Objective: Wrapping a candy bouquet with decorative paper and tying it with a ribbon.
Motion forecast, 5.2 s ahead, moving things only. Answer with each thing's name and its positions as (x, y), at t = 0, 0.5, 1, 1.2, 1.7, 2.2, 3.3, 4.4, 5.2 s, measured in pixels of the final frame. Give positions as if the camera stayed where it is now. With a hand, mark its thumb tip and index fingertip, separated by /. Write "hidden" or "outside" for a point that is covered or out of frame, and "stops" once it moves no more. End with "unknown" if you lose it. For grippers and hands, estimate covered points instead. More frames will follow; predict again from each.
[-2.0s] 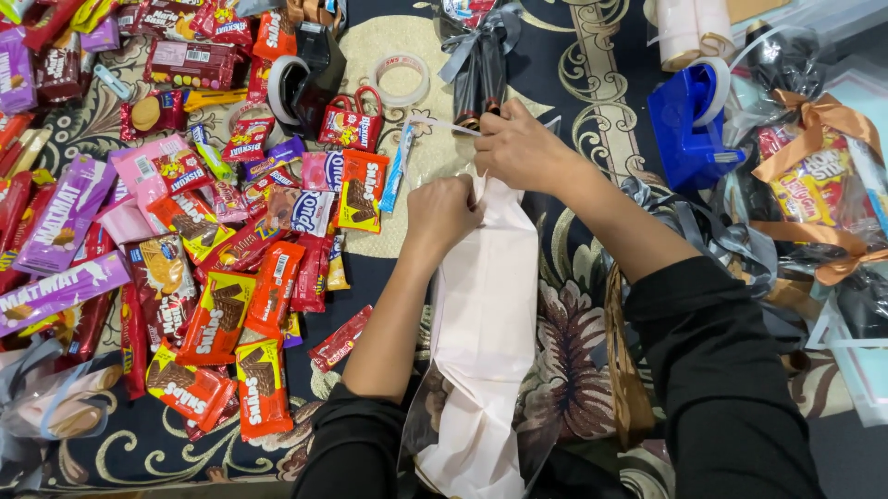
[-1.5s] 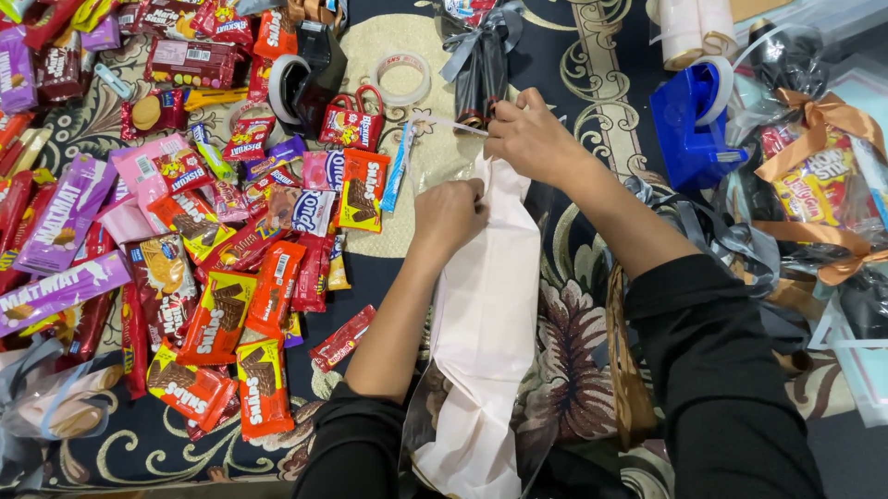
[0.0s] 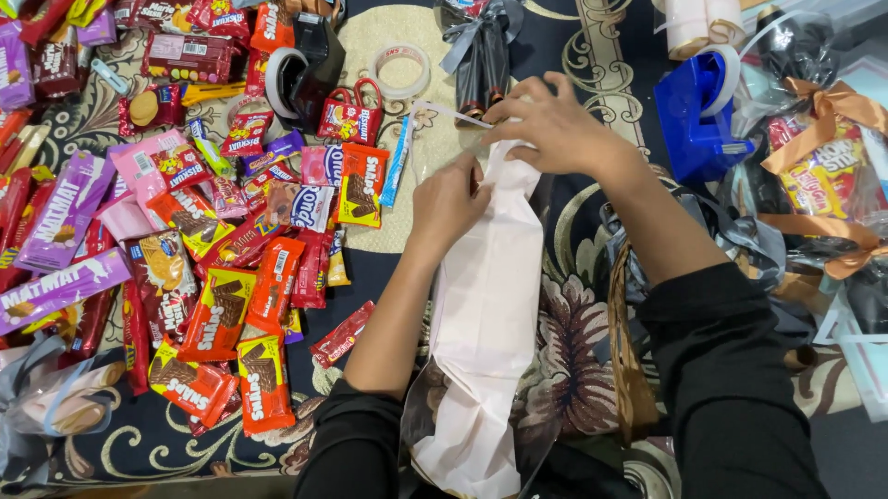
left hand: (487, 187)/(475, 183) (483, 199)/(475, 175) (509, 213)/(523, 214) (502, 217)/(525, 223) (479, 182)/(469, 172) (514, 196)/(502, 186) (479, 206)/(476, 181) (482, 203)/(491, 196) (503, 200)/(508, 196)
right hand: (510, 154)/(485, 143) (503, 151)/(492, 136) (542, 158)/(531, 154) (522, 142)/(524, 146) (522, 166)/(527, 164) (527, 150)/(545, 165) (510, 187)/(524, 193) (504, 196)/(500, 198) (529, 194)/(519, 198)

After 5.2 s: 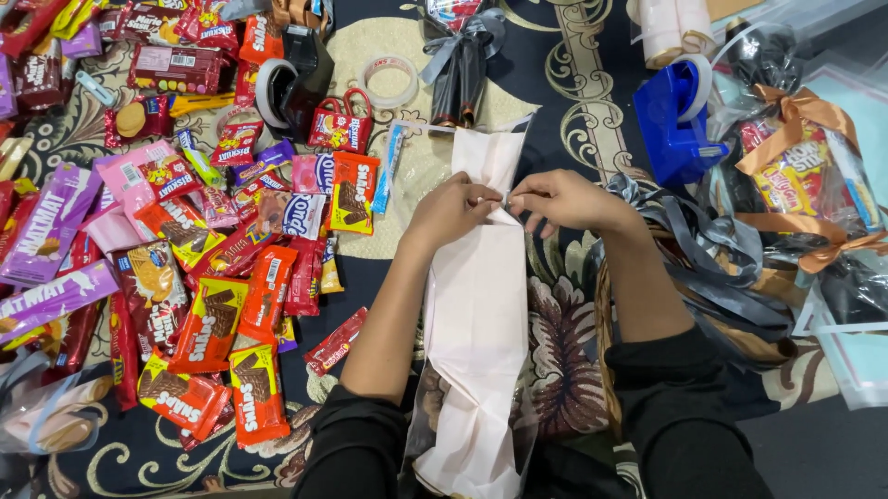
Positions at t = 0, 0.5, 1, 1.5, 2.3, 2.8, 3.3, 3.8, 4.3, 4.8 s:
left hand: (494, 205)/(498, 202) (488, 205)/(497, 195) (480, 195)/(492, 181) (453, 188)/(450, 180) (462, 205)/(467, 213) (470, 220)/(448, 190) (479, 211)/(461, 177) (491, 211)/(480, 184) (486, 224)/(496, 207) (474, 224)/(483, 209)
right hand: (519, 199)/(509, 203) (497, 215)/(492, 202) (501, 214)/(487, 207) (492, 218)/(488, 221) (494, 222)/(488, 219) (507, 205)/(501, 195) (491, 219)/(512, 187) (490, 224)/(485, 203) (485, 216)/(489, 187) (491, 214)/(498, 198)

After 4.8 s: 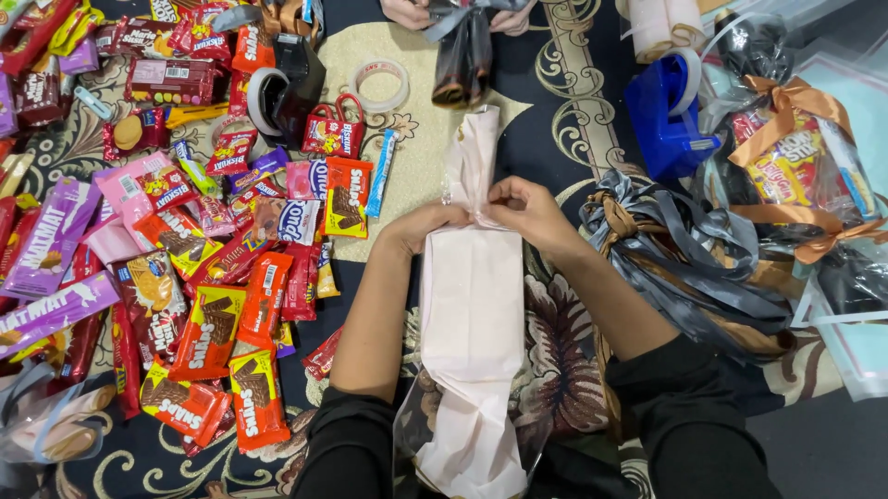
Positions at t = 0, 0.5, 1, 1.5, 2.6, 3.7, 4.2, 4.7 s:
left hand: (467, 225)/(477, 210) (472, 224)/(482, 206) (476, 223)/(485, 207) (482, 220)/(492, 204) (486, 229)/(503, 217) (490, 229)/(503, 212) (490, 230)/(503, 214) (489, 231)/(505, 220)
right hand: (482, 214)/(488, 198) (479, 210)/(490, 200) (484, 213)/(482, 188) (453, 216)/(475, 169) (499, 131)/(522, 153) (500, 167)/(496, 174) (512, 171)/(494, 171) (539, 176)/(533, 164)

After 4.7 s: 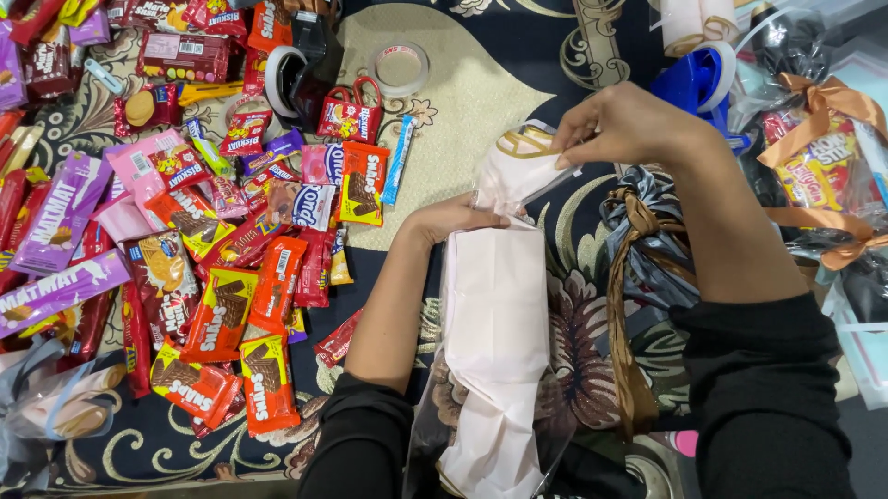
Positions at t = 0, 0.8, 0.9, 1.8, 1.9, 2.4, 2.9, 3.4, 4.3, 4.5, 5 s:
pink paper-wrapped candy bouquet: (497, 302) (491, 298) (489, 295) (485, 286) stops
grey satin ribbon: hidden hidden hidden hidden hidden (692, 215) (739, 177) (705, 160) (603, 164) (630, 145) (630, 145)
bundle of grey and gold ribbons: (655, 247) (655, 247) (655, 247) (655, 247) (655, 247) (655, 247) (655, 247) (655, 247) (655, 247) (655, 247) (682, 240)
left hand: (508, 222)/(523, 212) (498, 214)/(504, 195) (499, 213)/(505, 195) (484, 209)/(486, 183) (484, 209)/(489, 184) (485, 207)/(490, 195) (485, 206)/(488, 195) (483, 205)/(485, 178) (485, 208)/(486, 179) (486, 205)/(490, 194) (484, 207)/(483, 178)
right hand: (565, 168)/(558, 156) (501, 174)/(484, 151) (507, 165)/(497, 131) (513, 215)/(498, 203) (517, 212)/(501, 201) (675, 238)/(706, 221) (766, 147)/(783, 150) (689, 187)/(713, 167) (660, 159)/(670, 161) (712, 170)/(746, 149) (687, 185)/(694, 180)

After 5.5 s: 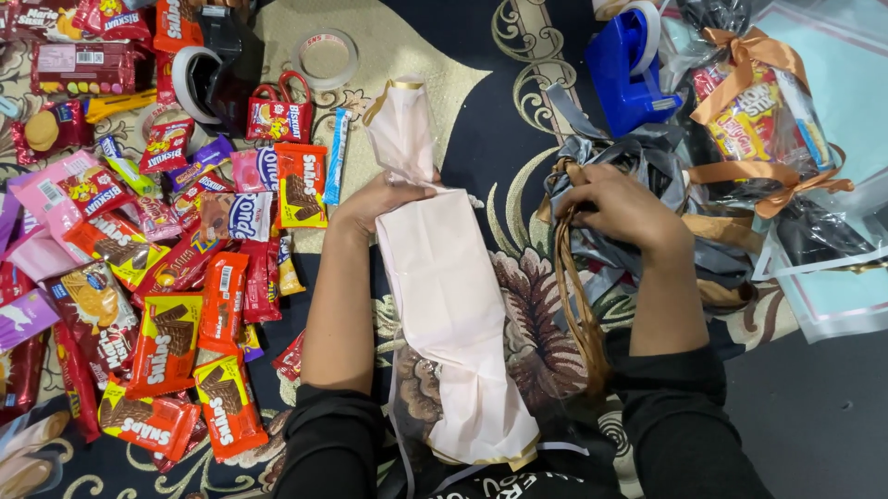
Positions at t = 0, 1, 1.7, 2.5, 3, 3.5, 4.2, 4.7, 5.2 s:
gold satin ribbon: (566, 229) (532, 191) (469, 92) (370, 195) (261, 110) (414, 186) (431, 183) (438, 193) (440, 126)
left hand: (434, 193)/(431, 164) (436, 191)/(439, 179) (435, 190)/(439, 178) (400, 196)/(405, 170) (419, 194)/(421, 176) (446, 192)/(448, 172) (405, 179)/(431, 170) (416, 187)/(443, 182) (320, 158)/(395, 160)
right hand: (574, 224)/(564, 219) (542, 203)/(524, 184) (456, 87)/(467, 84) (386, 175)/(387, 167) (310, 166)/(328, 149) (438, 187)/(441, 183) (460, 173)/(459, 175) (454, 161)/(457, 156) (591, 22)/(583, 31)

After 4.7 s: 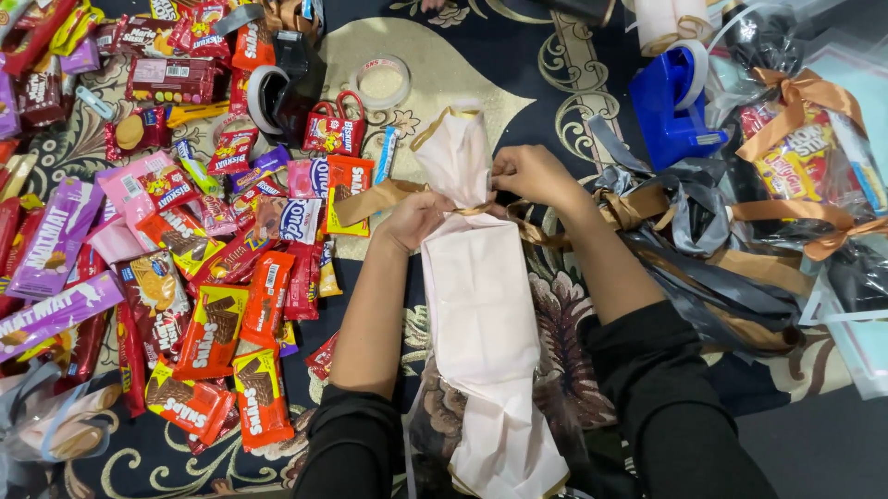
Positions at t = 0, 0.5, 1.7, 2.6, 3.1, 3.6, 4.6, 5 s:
pink paper-wrapped candy bouquet: (480, 299) (453, 286) (478, 285) (488, 287) stops
gold satin ribbon: (472, 211) (479, 147) (469, 197) (470, 206) (468, 203) (433, 188) (445, 177) (454, 182)
left hand: (451, 203)/(478, 200) (365, 169)/(434, 176) (424, 201)/(434, 187) (463, 194)/(468, 189) (467, 196)/(459, 187) (461, 197)/(451, 189) (449, 178)/(448, 164) (435, 175)/(450, 179)
right hand: (489, 181)/(493, 176) (633, 57)/(624, 65) (507, 196)/(505, 202) (474, 186)/(474, 166) (483, 177)/(486, 156) (457, 193)/(455, 189) (450, 199)/(457, 196) (485, 196)/(483, 191)

